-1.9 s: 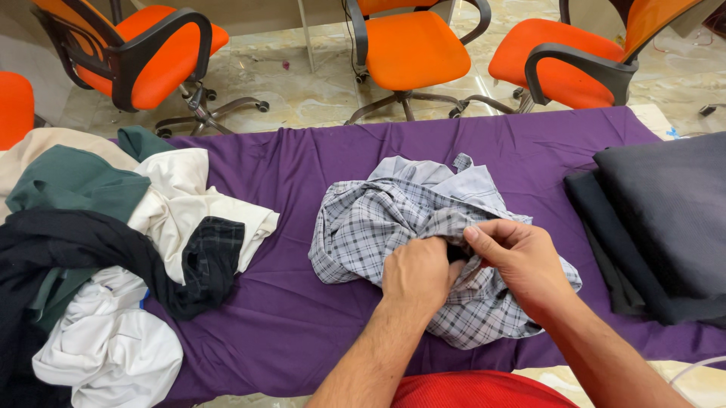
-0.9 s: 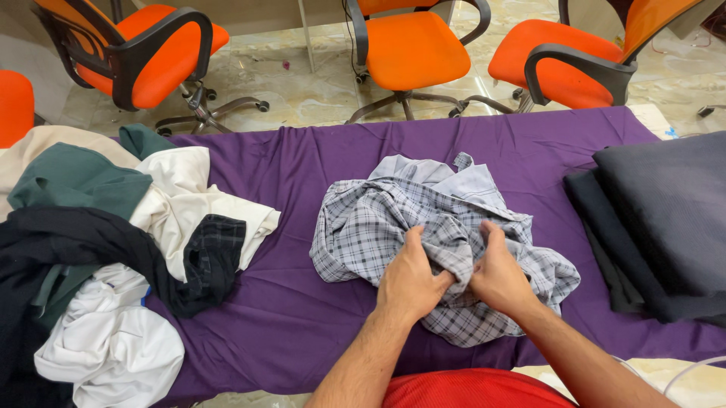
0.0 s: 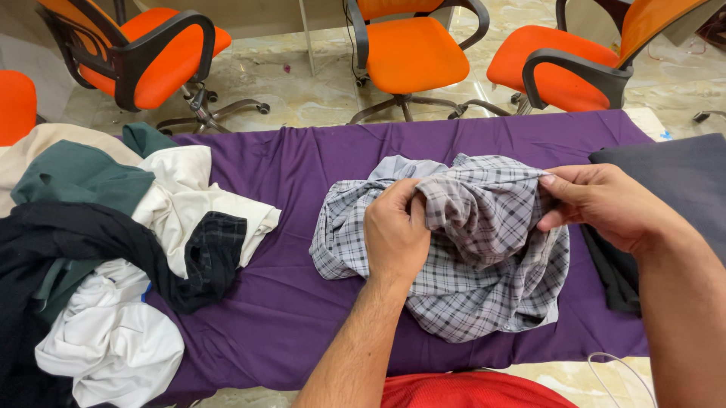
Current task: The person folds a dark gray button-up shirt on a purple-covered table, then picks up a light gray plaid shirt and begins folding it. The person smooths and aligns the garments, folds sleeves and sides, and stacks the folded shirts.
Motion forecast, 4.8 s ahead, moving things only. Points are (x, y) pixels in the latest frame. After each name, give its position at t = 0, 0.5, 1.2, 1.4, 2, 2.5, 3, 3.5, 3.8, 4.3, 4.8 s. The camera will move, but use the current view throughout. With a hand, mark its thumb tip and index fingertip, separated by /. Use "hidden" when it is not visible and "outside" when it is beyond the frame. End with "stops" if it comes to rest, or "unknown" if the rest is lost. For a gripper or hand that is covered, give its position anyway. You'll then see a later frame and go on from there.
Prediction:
light gray plaid shirt: (445, 240) (427, 234) (434, 237) (429, 237) (413, 236) (418, 236) (416, 237) (418, 237) (425, 242) (448, 241) (431, 247)
left hand: (421, 189)/(428, 183) (481, 225)/(454, 195) (424, 239)/(419, 218) (386, 207)/(386, 189) (480, 236)/(464, 191) (442, 239)/(416, 198) (460, 236)/(452, 228) (440, 237)/(444, 234) (441, 225)/(446, 222) (331, 154)/(329, 161) (424, 178)/(402, 189)
right hand: (547, 178)/(528, 187) (486, 219)/(470, 233) (514, 199)/(498, 208) (550, 175)/(531, 189) (481, 205)/(466, 218) (492, 197)/(471, 199) (495, 197)/(478, 192) (497, 206)/(466, 207) (459, 257)/(454, 237) (553, 221)/(578, 184) (456, 245)/(449, 230)

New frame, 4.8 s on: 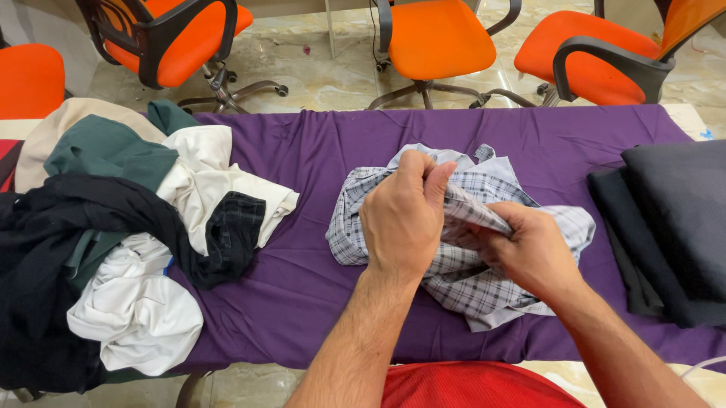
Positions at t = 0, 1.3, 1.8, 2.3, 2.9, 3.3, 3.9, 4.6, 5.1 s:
light gray plaid shirt: (454, 236) (451, 227) (448, 227) (448, 224) (438, 223) (454, 223) (457, 223) stops
left hand: (453, 164)/(429, 175) (476, 210)/(460, 211) (475, 205)/(470, 215) (473, 212)/(462, 211) (517, 215)/(519, 206) (492, 240)/(478, 225) (483, 209)/(487, 191) (472, 260)/(452, 237) (451, 220)/(460, 241)
right hand: (477, 236)/(470, 221) (533, 223)/(524, 195) (485, 221)/(489, 226) (552, 194)/(522, 192) (544, 180)/(527, 191) (516, 198)/(507, 214) (495, 252)/(482, 218) (468, 265)/(478, 232) (449, 287)/(446, 256)

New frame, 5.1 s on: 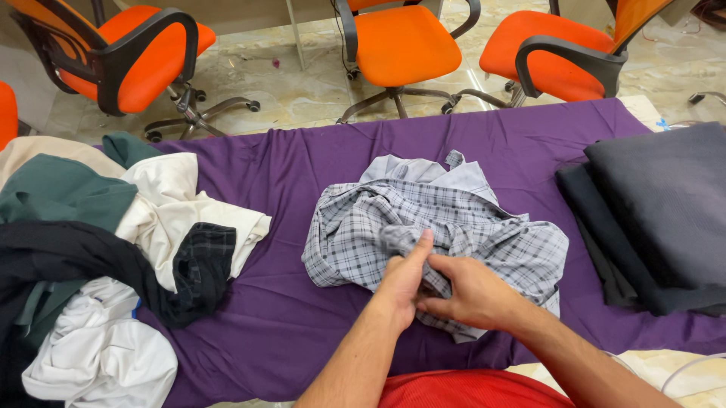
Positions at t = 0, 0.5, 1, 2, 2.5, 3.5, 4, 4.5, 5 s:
left hand: (425, 236)/(436, 256) (461, 250)/(420, 222) (447, 225)/(421, 222) (466, 254)/(463, 233) (428, 207)/(426, 202) (435, 234)/(410, 251) (440, 222)/(440, 227) (468, 239)/(460, 220) (453, 241)/(444, 244)
right hand: (426, 307)/(422, 274) (459, 271)/(466, 273) (475, 265)/(470, 213) (466, 258)/(449, 212) (490, 259)/(469, 248) (502, 247)/(482, 195) (443, 252)/(452, 228) (475, 230)/(466, 240) (457, 245)/(452, 252)

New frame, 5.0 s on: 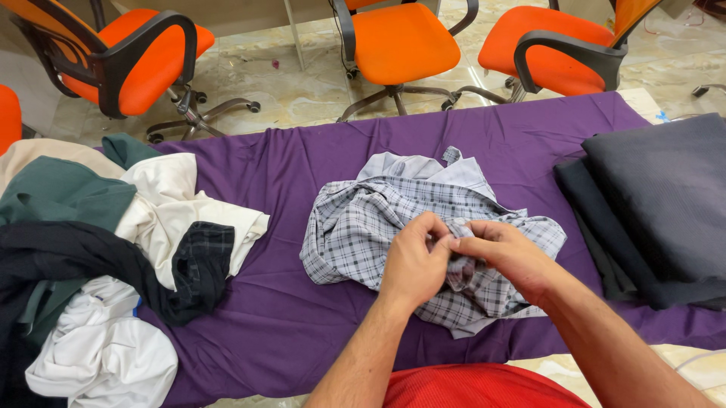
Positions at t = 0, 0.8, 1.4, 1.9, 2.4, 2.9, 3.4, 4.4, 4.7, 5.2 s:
left hand: (453, 237)/(445, 240) (466, 243)/(424, 264) (458, 243)/(443, 252) (432, 212)/(448, 226) (436, 231)/(440, 228) (444, 223)/(447, 216) (461, 253)/(433, 263) (455, 228)/(442, 241) (459, 231)/(441, 245) (462, 235)/(459, 235)
right hand: (458, 241)/(453, 249) (473, 225)/(466, 233) (469, 232)/(468, 244) (482, 213)/(461, 224) (445, 264)/(449, 217) (456, 241)/(461, 252) (476, 220)/(479, 237) (456, 258)/(444, 240) (473, 229)/(459, 229) (469, 253)/(461, 238)

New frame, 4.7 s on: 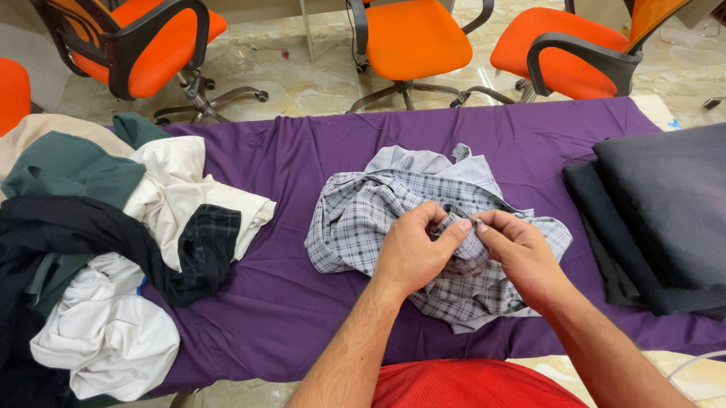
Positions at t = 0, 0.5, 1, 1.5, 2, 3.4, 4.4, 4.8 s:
light gray plaid shirt: (434, 233) (435, 232) (437, 227) (435, 230) (437, 229) (431, 235) (456, 223) (448, 216)
left hand: (466, 224)/(447, 239) (469, 228)/(466, 229) (489, 273)/(459, 270) (490, 290)/(461, 280) (487, 299)/(462, 287) (458, 224)/(408, 197) (397, 298)/(395, 271) (363, 240)/(321, 223)
right hand: (479, 225)/(465, 225) (474, 248)/(466, 234) (503, 239)/(477, 244) (502, 237)/(478, 241) (487, 248)/(465, 235) (471, 234)/(455, 208) (612, 148)/(589, 152) (443, 237)/(458, 214)

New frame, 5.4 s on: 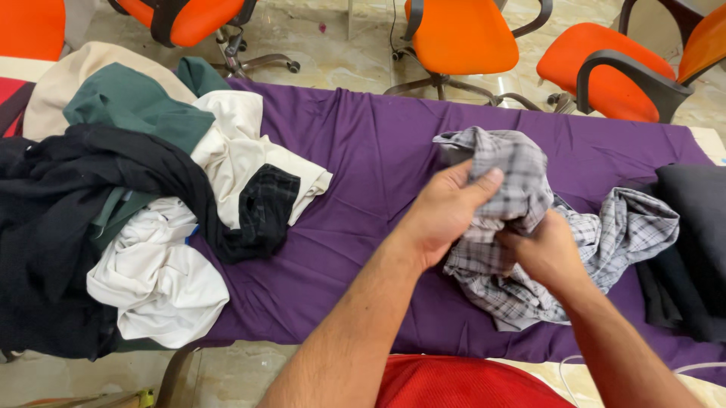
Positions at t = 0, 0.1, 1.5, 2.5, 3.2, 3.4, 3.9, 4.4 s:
light gray plaid shirt: (524, 229) (530, 225) (518, 243) (534, 258) (529, 253) (523, 253) (526, 255) (511, 251)
left hand: (502, 169)/(519, 164) (475, 142)/(494, 131) (450, 248)/(458, 233) (498, 222)/(497, 211) (495, 189)/(494, 193) (505, 184)/(506, 199) (470, 221)/(462, 211) (410, 205)/(399, 193)
right hand: (505, 233)/(501, 213) (531, 219)/(526, 201) (495, 252)/(526, 219) (504, 243)/(514, 207) (528, 239)/(535, 191) (532, 239)/(527, 206) (546, 228)/(530, 206) (550, 248)/(527, 207)

